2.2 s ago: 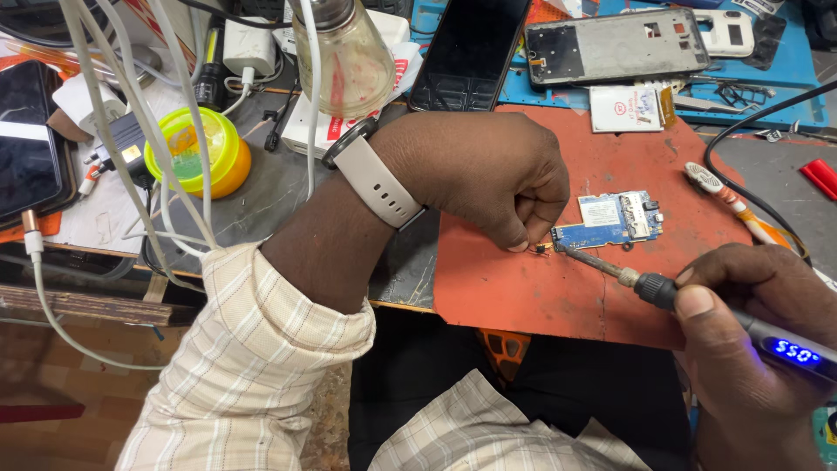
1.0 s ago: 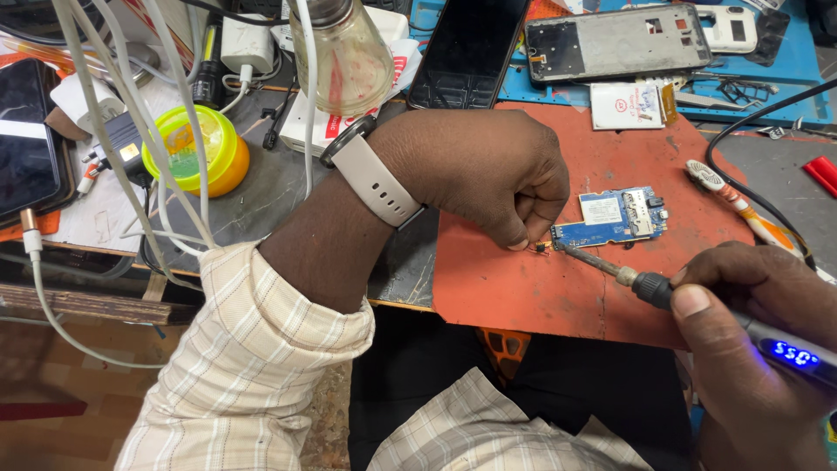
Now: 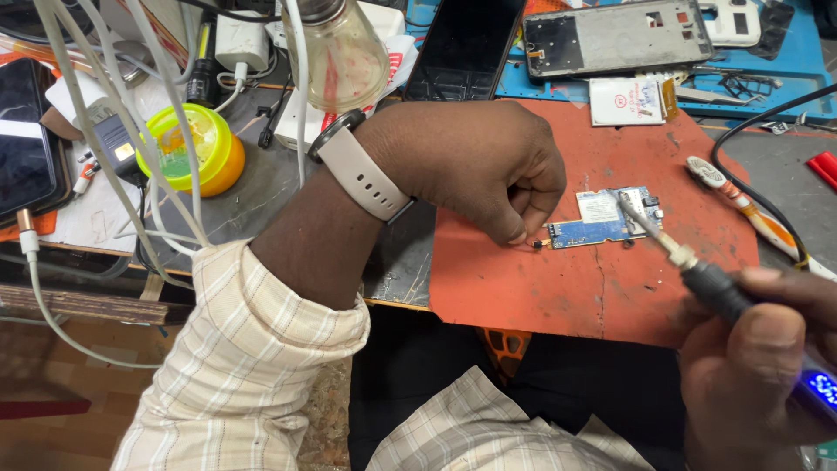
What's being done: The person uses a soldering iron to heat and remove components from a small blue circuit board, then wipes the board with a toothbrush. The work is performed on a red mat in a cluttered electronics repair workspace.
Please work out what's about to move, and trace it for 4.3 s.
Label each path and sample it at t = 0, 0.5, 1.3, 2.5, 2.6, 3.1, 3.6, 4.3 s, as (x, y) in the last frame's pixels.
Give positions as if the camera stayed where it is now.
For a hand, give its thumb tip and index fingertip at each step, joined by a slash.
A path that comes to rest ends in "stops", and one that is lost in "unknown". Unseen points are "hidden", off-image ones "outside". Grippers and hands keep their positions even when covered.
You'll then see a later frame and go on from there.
soldering iron with blue display: (726, 297) (741, 291) (732, 291) (677, 304) (679, 305) (675, 303) (677, 304) (675, 317)
left hand: (506, 243)/(513, 229) (522, 248)/(492, 209) (524, 245)/(496, 214) (544, 231)/(503, 198) (544, 231)/(503, 198) (545, 236)/(501, 198) stops
right hand: (743, 317)/(745, 290) (715, 289)/(757, 282) (743, 301)/(750, 300) (686, 281)/(701, 291) (688, 283)/(705, 286) (682, 283)/(699, 289) (690, 289)/(701, 299) (695, 309)/(705, 302)

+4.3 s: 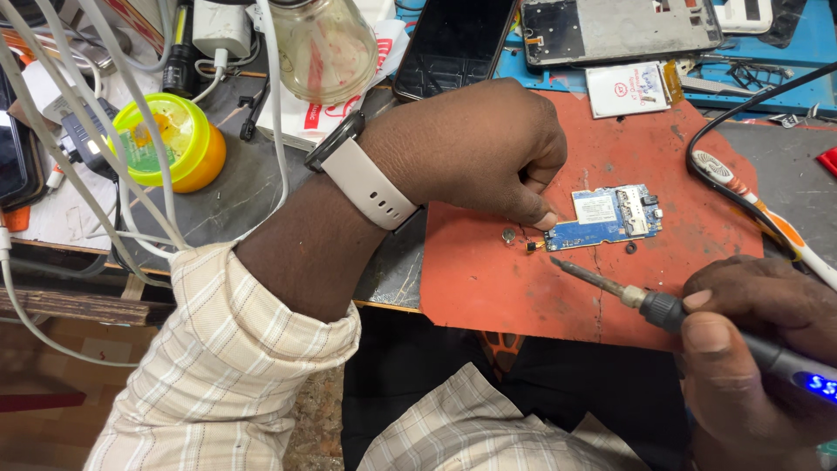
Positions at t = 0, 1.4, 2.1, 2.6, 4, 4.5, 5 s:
right hand: (701, 311)/(712, 304) (695, 317)/(708, 308) (687, 290)/(704, 294) (687, 292)/(702, 292) (677, 294)/(690, 293) (703, 300)/(710, 298) (677, 296)/(689, 299)

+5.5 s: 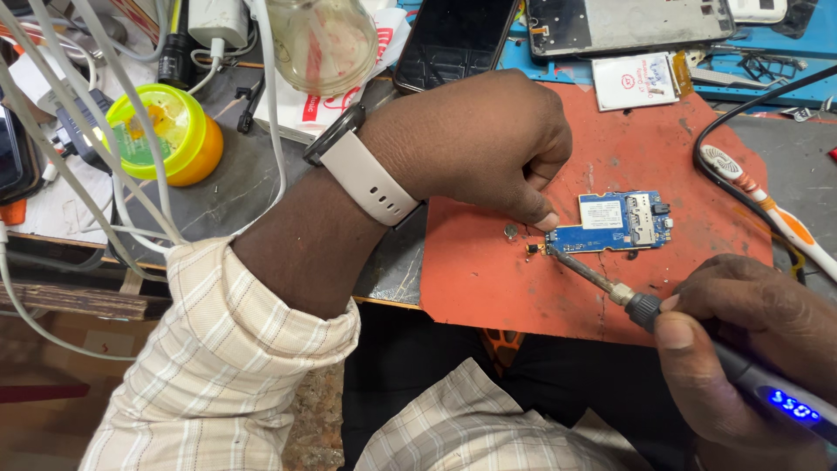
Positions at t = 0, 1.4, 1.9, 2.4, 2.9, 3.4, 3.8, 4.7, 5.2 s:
soldering iron with blue display: (660, 323) (679, 307) (674, 308) (680, 304) (671, 309) (784, 279) outside (775, 260) (719, 338)
small blue circuit board: (611, 224) (611, 224) (611, 224) (611, 224) (611, 224) (611, 224) (614, 202) (555, 216) (554, 222)
left hand: (541, 230)/(504, 192) (539, 231)/(506, 191) (537, 232)/(505, 192) (538, 232)/(504, 192) (537, 229)/(503, 188) (542, 231)/(518, 189) (614, 240)/(600, 178) (524, 253)/(528, 189) (526, 252)/(517, 186)
right hand: (669, 308)/(693, 303) (693, 298)/(701, 291) (688, 297)/(696, 293) (696, 293)/(705, 302) (682, 292)/(693, 292) (777, 304)/(768, 297) (806, 277)/(797, 267) (781, 296)/(789, 281) (722, 338)/(754, 320)

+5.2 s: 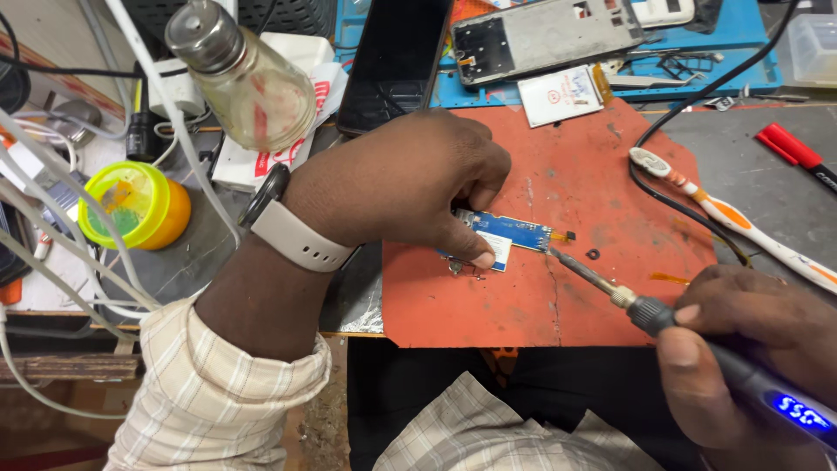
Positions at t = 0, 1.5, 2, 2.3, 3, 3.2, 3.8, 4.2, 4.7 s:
soldering iron with blue display: (674, 330) (662, 335) (665, 336) (669, 332) (669, 332) (668, 332) (665, 342) (666, 340) (662, 346)
left hand: (480, 268)/(461, 206) (505, 268)/(482, 216) (528, 260)/(527, 231) (530, 260)/(523, 234) (530, 263)/(525, 231) (530, 263)/(525, 232) (533, 258)/(522, 232) (543, 257)/(531, 236) (545, 257)/(526, 239)
right hand: (676, 330)/(704, 309) (638, 318)/(661, 311) (639, 318)/(667, 311) (643, 320)/(669, 311) (642, 318)/(667, 311) (641, 317)/(667, 310) (635, 314)/(657, 311) (635, 311)/(657, 311) (630, 321)/(650, 316)

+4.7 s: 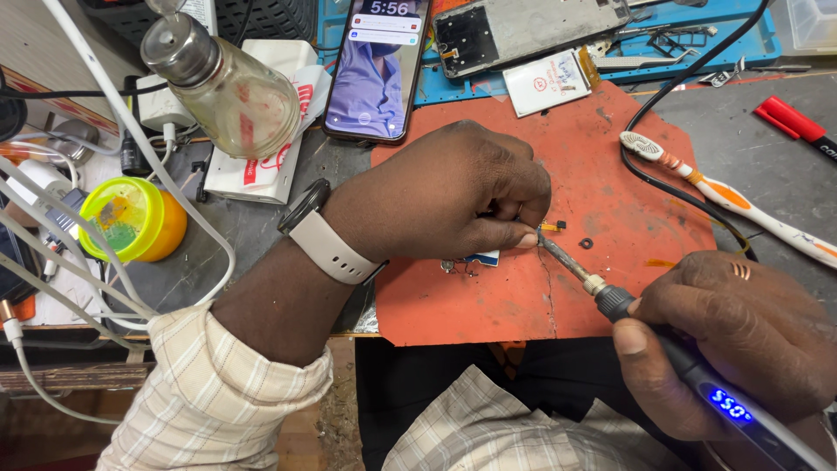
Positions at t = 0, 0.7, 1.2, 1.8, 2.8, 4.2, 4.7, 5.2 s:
small blue circuit board: (483, 246) (481, 245) (481, 245) (481, 245) (482, 241) (483, 241) (484, 242) (494, 232)
left hand: (535, 248)/(516, 231) (533, 250)/(522, 228) (522, 248)/(520, 233) (522, 245)/(515, 223) (515, 251)/(514, 222) (512, 250)/(514, 222) (513, 249)/(510, 226) (522, 241)/(509, 220)
right hand: (621, 311)/(640, 305) (627, 318)/(644, 311) (624, 312)/(646, 304) (626, 301)/(650, 297) stops

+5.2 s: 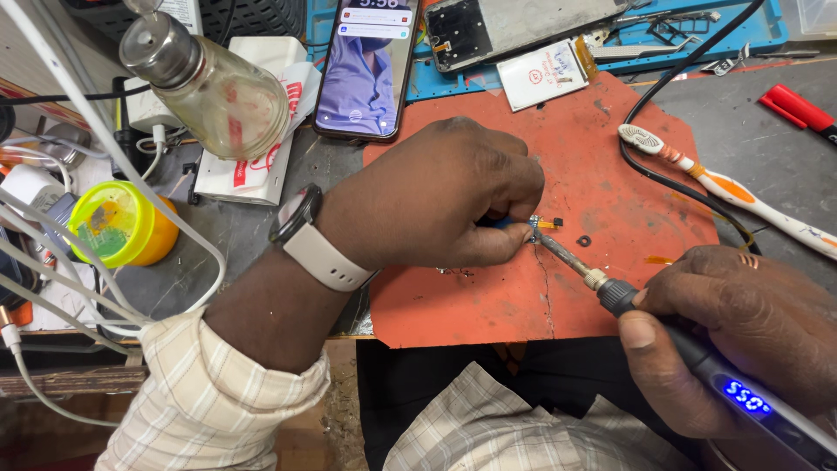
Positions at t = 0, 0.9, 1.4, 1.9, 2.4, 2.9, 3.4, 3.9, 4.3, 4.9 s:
soldering iron with blue display: (658, 328) (660, 324) (727, 266) (805, 159) (788, 199) (748, 238) (643, 277) (641, 275) (639, 288) (657, 274)
small blue circuit board: (489, 229) (489, 234) (475, 232) (475, 232) (478, 226) (482, 209) (476, 218) (477, 215) (477, 217) (480, 212)
left hand: (518, 238)/(504, 217) (523, 232)/(485, 223) (500, 177)/(516, 168) (443, 177)/(438, 166) (433, 239)/(455, 197) (447, 203)/(446, 190) (435, 209)/(431, 202) (444, 206)/(429, 196) (420, 208)/(427, 203) (426, 189)/(430, 190)
right hand: (630, 304)/(651, 294) (622, 293)/(648, 289) (729, 297)/(741, 280) (758, 231)/(755, 195) (732, 207)/(791, 165) (748, 242)/(765, 226) (650, 283)/(677, 264) (630, 273)/(661, 260) (621, 281)/(652, 262) (641, 273)/(669, 262)

